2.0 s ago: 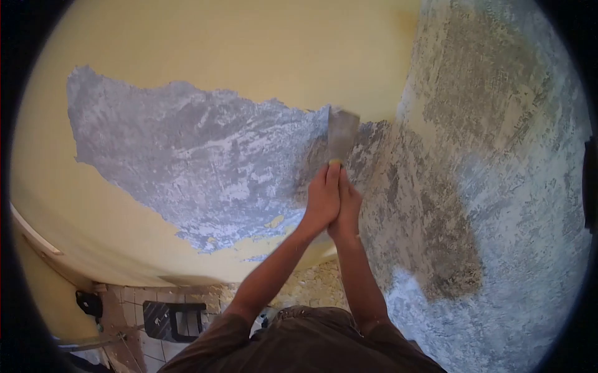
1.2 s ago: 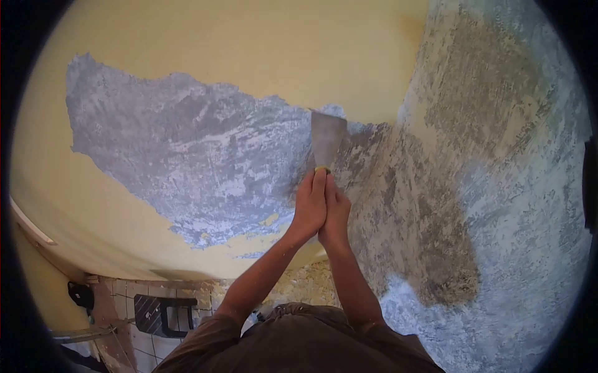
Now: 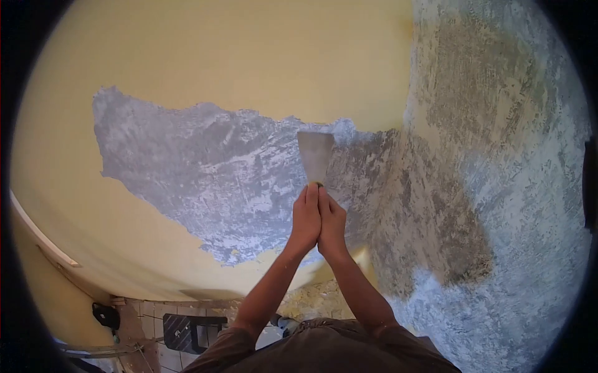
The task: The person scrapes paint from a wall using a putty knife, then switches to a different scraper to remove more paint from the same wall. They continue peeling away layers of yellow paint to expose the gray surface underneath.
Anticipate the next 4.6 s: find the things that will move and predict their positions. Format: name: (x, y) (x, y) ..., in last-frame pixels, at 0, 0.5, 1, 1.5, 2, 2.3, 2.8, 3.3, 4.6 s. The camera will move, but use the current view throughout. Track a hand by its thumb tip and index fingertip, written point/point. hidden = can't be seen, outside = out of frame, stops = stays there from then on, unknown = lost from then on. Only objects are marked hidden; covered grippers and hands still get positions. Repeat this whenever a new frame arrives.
putty knife with black and yellow handle: (316, 177) (307, 168) (316, 203) (356, 212) (351, 158) (349, 163) (361, 172) (361, 169) (320, 247)
left hand: (313, 184)/(323, 193) (303, 177)/(316, 186) (312, 213)/(313, 217) (315, 282)/(303, 271) (290, 286)/(276, 279) (311, 282)/(296, 270) (308, 292)/(291, 279) (302, 297)/(285, 285) (307, 278)/(308, 276)
right hand: (323, 190)/(310, 191) (313, 184)/(297, 188) (319, 222)/(304, 220) (351, 231)/(358, 219) (358, 172)/(362, 152) (354, 178)/(363, 158) (362, 189)/(373, 170) (359, 181)/(369, 162) (311, 269)/(319, 252)

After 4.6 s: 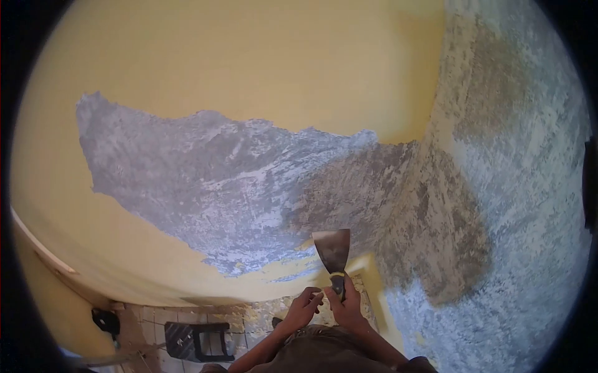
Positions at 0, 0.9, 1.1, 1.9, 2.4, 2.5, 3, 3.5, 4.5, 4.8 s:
putty knife with black and yellow handle: (335, 266) (305, 191) (301, 184) (285, 194) (285, 163) (275, 185) (286, 167) (305, 183) (306, 193) (301, 174)
left hand: (320, 296)/(320, 292) (329, 274)/(295, 224) (317, 263)/(291, 214) (302, 243)/(279, 190) (292, 249)/(280, 205) (287, 265)/(271, 212) (298, 244)/(281, 179) (327, 251)/(300, 201) (327, 246)/(300, 194) (325, 235)/(302, 196)
right hand: (327, 289)/(335, 271) (302, 222)/(312, 199) (298, 211)/(304, 191) (281, 216)/(290, 193) (271, 192)/(282, 168) (266, 210)/(277, 184) (280, 196)/(292, 170) (302, 209)/(305, 187) (302, 219)/(309, 193) (295, 205)/(302, 175)

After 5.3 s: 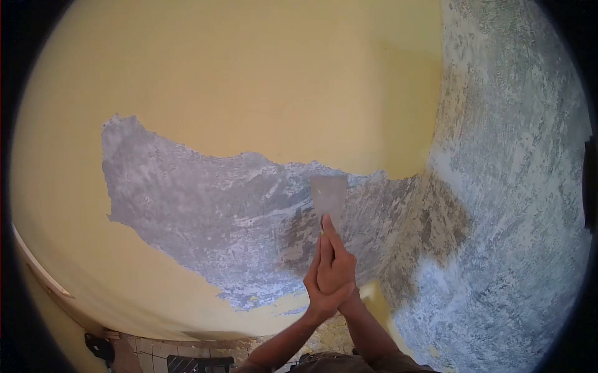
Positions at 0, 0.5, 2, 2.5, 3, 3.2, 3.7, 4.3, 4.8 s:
putty knife with black and yellow handle: (326, 215) (320, 203) (282, 197) (278, 220) (266, 203) (267, 223) (256, 208) (247, 221) (233, 206)
left hand: (349, 274)/(318, 233) (340, 280)/(319, 240) (303, 275)/(275, 221) (303, 282)/(271, 232) (294, 292)/(264, 237) (297, 271)/(266, 209) (286, 291)/(254, 237) (286, 297)/(247, 245) (263, 296)/(244, 242)
right hand: (326, 241)/(331, 214) (318, 236)/(321, 211) (279, 225)/(285, 199) (278, 242)/(281, 219) (263, 234)/(268, 207) (270, 239)/(275, 215) (256, 238)/(259, 211) (249, 240)/(251, 214) (234, 236)/(235, 212)

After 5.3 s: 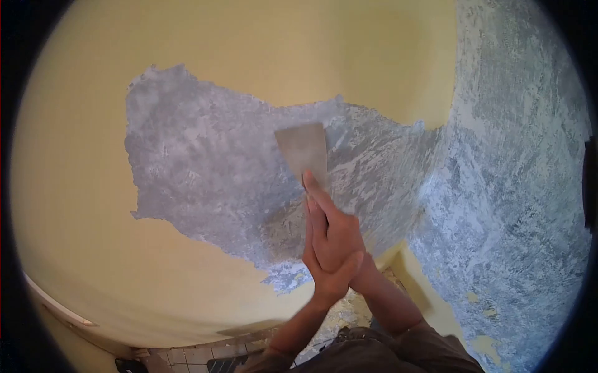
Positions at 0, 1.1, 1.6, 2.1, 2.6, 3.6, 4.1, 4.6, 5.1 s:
putty knife with black and yellow handle: (309, 176) (295, 182) (275, 175) (315, 258) (305, 295) (339, 323) (307, 320) (226, 225) (173, 217)
left hand: (356, 255)/(320, 217) (342, 259)/(297, 207) (330, 253)/(292, 215) (321, 290)/(318, 270) (316, 296)/(324, 289) (348, 325)/(345, 314) (304, 324)/(313, 312) (286, 321)/(301, 314) (277, 339)/(291, 335)
right hand: (316, 209)/(308, 180) (294, 214)/(296, 170) (283, 212)/(274, 177) (320, 273)/(333, 242) (333, 308)/(327, 276) (362, 325)/(355, 321) (327, 315)/(321, 308) (247, 217)/(240, 205) (178, 228)/(173, 208)

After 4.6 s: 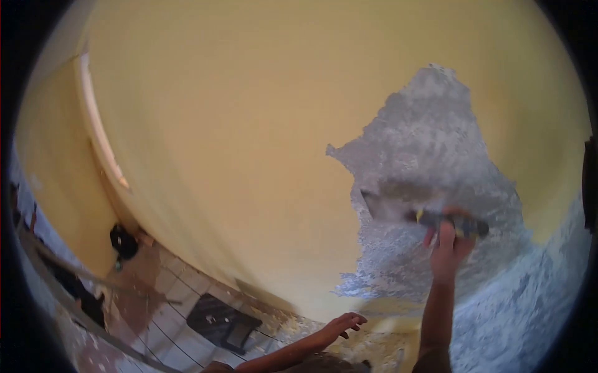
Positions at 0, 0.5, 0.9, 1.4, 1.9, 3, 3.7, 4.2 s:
putty knife with black and yellow handle: (422, 217) (400, 183) (389, 175) (378, 177) (368, 188) (341, 315) (406, 331) (433, 307)
left hand: (356, 318)/(364, 320) (332, 328)/(339, 331) (330, 331)/(337, 335) (330, 332)/(336, 336) (325, 333)/(332, 337) (337, 311)/(352, 316) (403, 334)/(409, 329) (426, 341)/(423, 310)
right hand: (445, 223)/(445, 211) (396, 194)/(407, 177) (392, 189)/(400, 172) (370, 192)/(387, 169) (366, 205)/(375, 184) (334, 337)/(343, 323) (393, 347)/(403, 335) (428, 322)/(436, 312)

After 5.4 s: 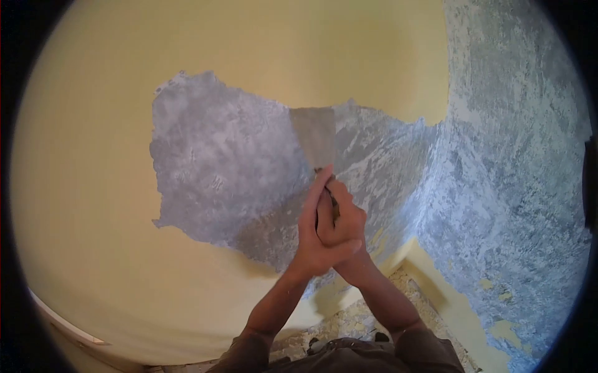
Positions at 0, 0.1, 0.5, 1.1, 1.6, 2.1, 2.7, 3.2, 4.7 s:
putty knife with black and yellow handle: (320, 165) (323, 179) (319, 163) (312, 167) (301, 174) (292, 171) (304, 164) (321, 170) (300, 178)
left hand: (351, 247)/(318, 183) (352, 241)/(320, 174) (364, 238)/(332, 171) (353, 241)/(329, 171) (329, 254)/(312, 179) (321, 251)/(307, 173) (335, 237)/(319, 167) (360, 242)/(339, 173) (344, 244)/(309, 166)
right hand: (319, 200)/(320, 184) (325, 206)/(325, 190) (321, 199)/(320, 182) (309, 201)/(308, 181) (300, 209)/(302, 189) (289, 209)/(298, 186) (307, 200)/(309, 189) (324, 191)/(325, 181) (300, 210)/(299, 200)

